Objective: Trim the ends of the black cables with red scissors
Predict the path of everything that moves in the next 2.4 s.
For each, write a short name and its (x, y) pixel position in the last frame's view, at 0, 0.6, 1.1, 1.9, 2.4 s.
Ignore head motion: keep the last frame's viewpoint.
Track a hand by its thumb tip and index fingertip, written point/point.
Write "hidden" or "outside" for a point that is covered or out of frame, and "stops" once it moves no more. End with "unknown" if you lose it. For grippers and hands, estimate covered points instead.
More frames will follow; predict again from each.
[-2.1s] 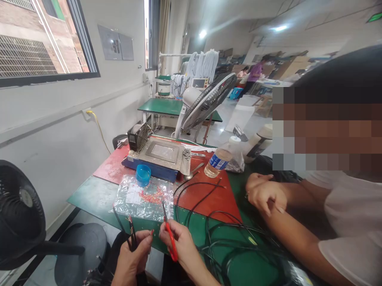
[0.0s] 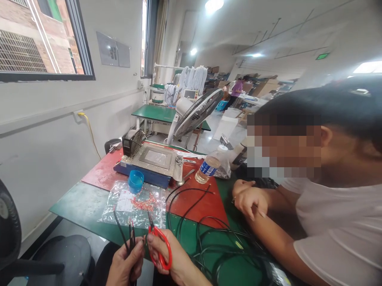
red scissors: (158, 240) (157, 244) (157, 249) stops
bunch of black cables: (131, 243) (134, 245) (134, 251) stops
left hand: (142, 241)/(145, 244) (144, 244)/(147, 246) (145, 250)/(146, 257) (146, 251)/(146, 257) (144, 246)/(145, 247)
right hand: (148, 234)/(151, 251) (149, 232)/(149, 251) (146, 245)/(152, 259) (147, 242)/(148, 258) (146, 249)/(150, 259)

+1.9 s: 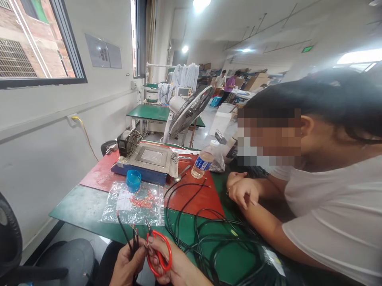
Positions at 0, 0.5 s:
left hand: (145, 245)/(146, 251) (143, 241)/(145, 242)

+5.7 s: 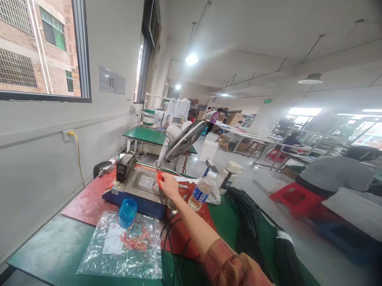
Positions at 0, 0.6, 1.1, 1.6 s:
left hand: (103, 171)/(113, 168) (103, 201)/(109, 198) unknown

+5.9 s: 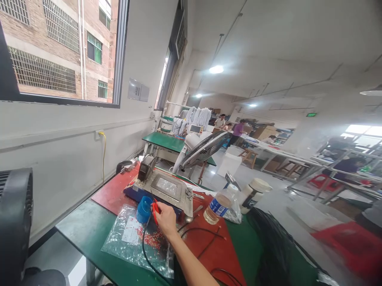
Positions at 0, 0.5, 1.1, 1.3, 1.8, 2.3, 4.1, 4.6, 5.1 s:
red scissors: (155, 211) (160, 277) outside outside outside outside outside (305, 276) outside
bunch of black cables: hidden outside outside outside outside outside (125, 284) hidden hidden
single black cable: (144, 242) outside outside outside outside outside (176, 285) outside hidden
right hand: (154, 204)/(152, 210) (160, 272)/(150, 260) outside outside outside outside outside (302, 266)/(298, 272) (169, 285)/outside

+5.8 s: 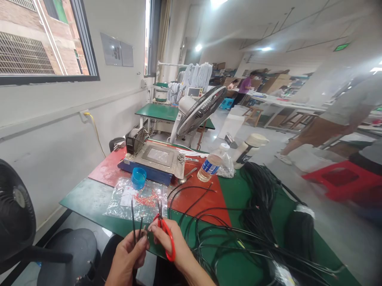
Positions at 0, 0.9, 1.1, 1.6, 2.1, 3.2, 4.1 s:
red scissors: (165, 232) (165, 248) (165, 250) (165, 246) (166, 238) (163, 229) (161, 232)
bunch of black cables: (136, 237) (132, 236) (130, 234) (134, 229) (137, 221) (138, 234) (138, 235)
left hand: (146, 235)/(148, 238) (144, 232)/(146, 230) (143, 227)/(145, 227) (148, 224)/(147, 224) (150, 217)/(150, 219) (149, 229)/(151, 235) (149, 229)/(150, 241)
right hand: (151, 226)/(149, 234) (159, 243)/(166, 248) (159, 248)/(168, 252) (159, 244)/(172, 247) (162, 236)/(172, 242) (151, 224)/(154, 238) (153, 224)/(152, 240)

